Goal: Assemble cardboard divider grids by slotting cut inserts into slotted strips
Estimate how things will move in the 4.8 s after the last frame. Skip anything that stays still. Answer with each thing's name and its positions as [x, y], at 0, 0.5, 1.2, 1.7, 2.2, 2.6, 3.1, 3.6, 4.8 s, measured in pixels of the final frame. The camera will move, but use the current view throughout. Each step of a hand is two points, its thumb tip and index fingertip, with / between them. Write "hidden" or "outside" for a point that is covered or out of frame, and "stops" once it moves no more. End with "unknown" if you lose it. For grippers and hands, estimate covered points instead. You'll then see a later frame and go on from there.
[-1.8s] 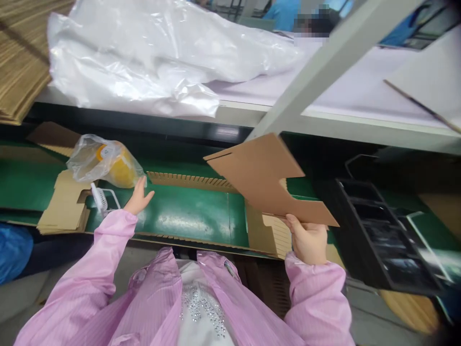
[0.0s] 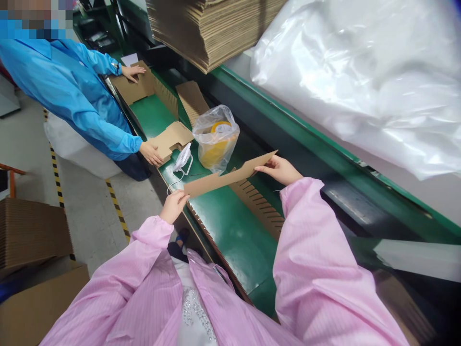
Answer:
notched cardboard insert: [228, 178] [224, 178] [221, 179] [217, 177] [216, 176] [214, 175] [209, 180] [201, 185] [202, 184]
left hand: [189, 196]/[189, 201] [187, 197]/[188, 203] [186, 201]/[189, 202] [183, 201]/[186, 200] [183, 201]/[186, 200] [181, 201]/[184, 200] [180, 201]/[183, 201] [177, 204]/[180, 201] [178, 200]/[181, 204]
right hand: [255, 170]/[255, 162] [253, 169]/[253, 163] [248, 167]/[248, 161] [242, 164]/[243, 158] [239, 162]/[239, 156] [236, 163]/[237, 156] [232, 170]/[236, 152] [226, 162]/[222, 165] [227, 165]/[222, 166]

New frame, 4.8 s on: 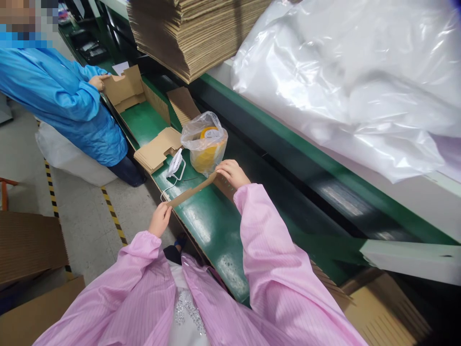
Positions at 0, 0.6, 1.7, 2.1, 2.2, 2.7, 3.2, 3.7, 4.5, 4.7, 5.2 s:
notched cardboard insert: [194, 190] [192, 191] [197, 187] [195, 186] [194, 186] [192, 185] [191, 189] [187, 198] [197, 197] [200, 194] [215, 193]
slotted cardboard strip frame: [222, 240] [222, 240] [222, 240] [222, 240] [222, 240] [222, 240] [226, 241] [242, 241] [248, 253] [250, 258] [257, 265]
left hand: [171, 207]/[174, 211] [169, 208]/[172, 207] [169, 207]/[172, 202] [166, 206]/[169, 199] [165, 206]/[168, 200] [162, 207]/[166, 202] [163, 209]/[167, 205] [168, 212]/[172, 209] [174, 213]/[178, 212] [175, 214]/[179, 213] [192, 207]/[195, 208]
right hand: [217, 171]/[213, 172] [214, 172]/[211, 173] [222, 173]/[220, 172] [218, 171]/[217, 171] [218, 171]/[216, 171] [215, 172]/[214, 165] [222, 188]/[221, 184] [196, 194]/[192, 196] [198, 209]/[194, 198] [209, 262]/[212, 237] [240, 301]/[233, 295]

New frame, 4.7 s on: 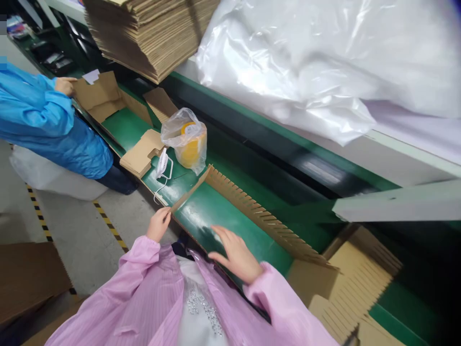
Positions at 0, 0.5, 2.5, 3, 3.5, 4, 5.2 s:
notched cardboard insert: [191, 190] [211, 191] [223, 225] stops
slotted cardboard strip frame: [245, 240] [253, 246] [294, 258] stops
stack of notched cardboard inserts: [378, 334] [378, 334] hidden outside outside outside [245, 212]
notched cardboard insert: hidden hidden hidden hidden hidden outside [397, 339]
left hand: [170, 213]/[174, 212] [185, 204]/[188, 205] [224, 204]/[223, 190] [281, 258]/[280, 247] outside [314, 332]/[307, 295] [226, 217]/[222, 203]
right hand: [209, 252]/[208, 229] [243, 282]/[237, 279] unknown

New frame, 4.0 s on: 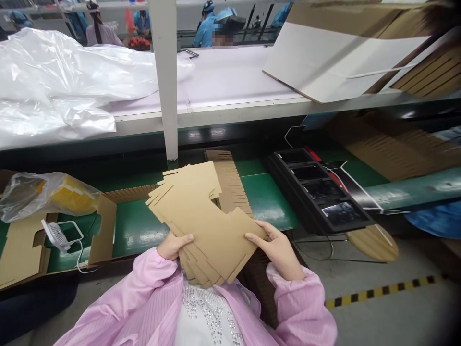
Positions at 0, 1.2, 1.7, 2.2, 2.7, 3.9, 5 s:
stack of notched cardboard inserts: [191, 213] [119, 215] [123, 218] [123, 219] [126, 217] [128, 208] [126, 213]
notched cardboard insert: [220, 234] [224, 198] [218, 196] [212, 199] [208, 202] [197, 204] [197, 204]
notched cardboard insert: hidden hidden hidden hidden hidden [233, 195] [214, 194]
left hand: [193, 236]/[195, 219] [125, 228]/[124, 220] [129, 229]/[126, 224] [128, 230]/[125, 223] [132, 229]/[129, 221] [134, 221]/[131, 214] [130, 226]/[127, 217]
right hand: [246, 234]/[247, 224] [242, 231]/[252, 215] [235, 225]/[244, 209] [228, 223]/[231, 207] [221, 222]/[220, 209] [258, 223]/[271, 214] [230, 218]/[236, 207]

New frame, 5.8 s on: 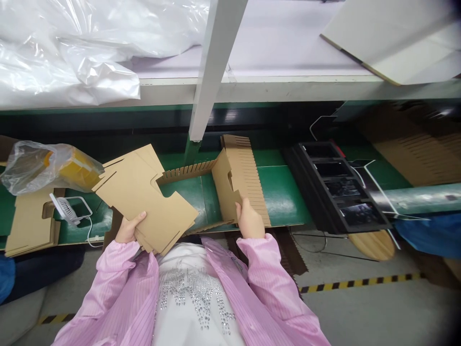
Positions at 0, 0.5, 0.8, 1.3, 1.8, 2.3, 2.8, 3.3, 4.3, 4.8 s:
stack of notched cardboard inserts: [144, 198] [144, 200] [158, 199] [155, 201] [157, 207] [153, 210] [159, 207] [159, 208] [154, 207] [148, 206]
notched cardboard insert: [225, 185] [220, 188] [215, 203] [215, 203] [215, 203] [215, 203] [215, 203] [215, 203] hidden hidden
notched cardboard insert: hidden hidden hidden [191, 205] [220, 207] [244, 209] [247, 209] [238, 204] [224, 198] [218, 199]
left hand: [146, 212]/[141, 204] [146, 213]/[142, 206] [159, 215]/[155, 204] [163, 220]/[160, 210] [154, 214]/[153, 209] [150, 215]/[150, 209] [156, 213]/[156, 208] [155, 214]/[155, 209] [150, 214]/[150, 209] [145, 214]/[143, 208]
right hand: [237, 204]/[241, 196] [231, 207]/[230, 199] [210, 207]/[213, 197] [219, 221]/[224, 212] unknown

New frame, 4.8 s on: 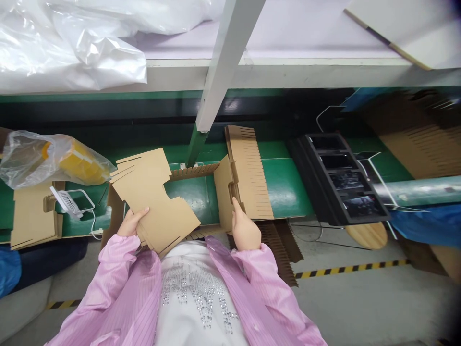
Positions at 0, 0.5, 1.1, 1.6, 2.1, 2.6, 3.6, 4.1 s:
slotted cardboard strip frame: [193, 194] [193, 194] [180, 206] [183, 199] [185, 199] [196, 194] stops
stack of notched cardboard inserts: [153, 200] [152, 202] [118, 212] [124, 187] [121, 188] [166, 196] [139, 185] [137, 186]
notched cardboard insert: [225, 192] [222, 196] [220, 202] [222, 197] [222, 198] [220, 183] hidden hidden
notched cardboard insert: hidden hidden hidden hidden hidden [187, 201] [237, 194] [233, 193]
left hand: [150, 208]/[148, 202] [149, 210]/[147, 203] [113, 215]/[112, 212] [126, 192]/[122, 186] [124, 194]/[123, 191] [174, 216]/[174, 198] [144, 203]/[141, 191] [139, 205]/[137, 193]
right hand: [234, 214]/[234, 201] [232, 215]/[230, 202] [237, 200]/[240, 195] [238, 199]/[236, 196] [237, 193]/[237, 188] [209, 219]/[211, 210] [247, 228]/[255, 218] [241, 228]/[249, 219]

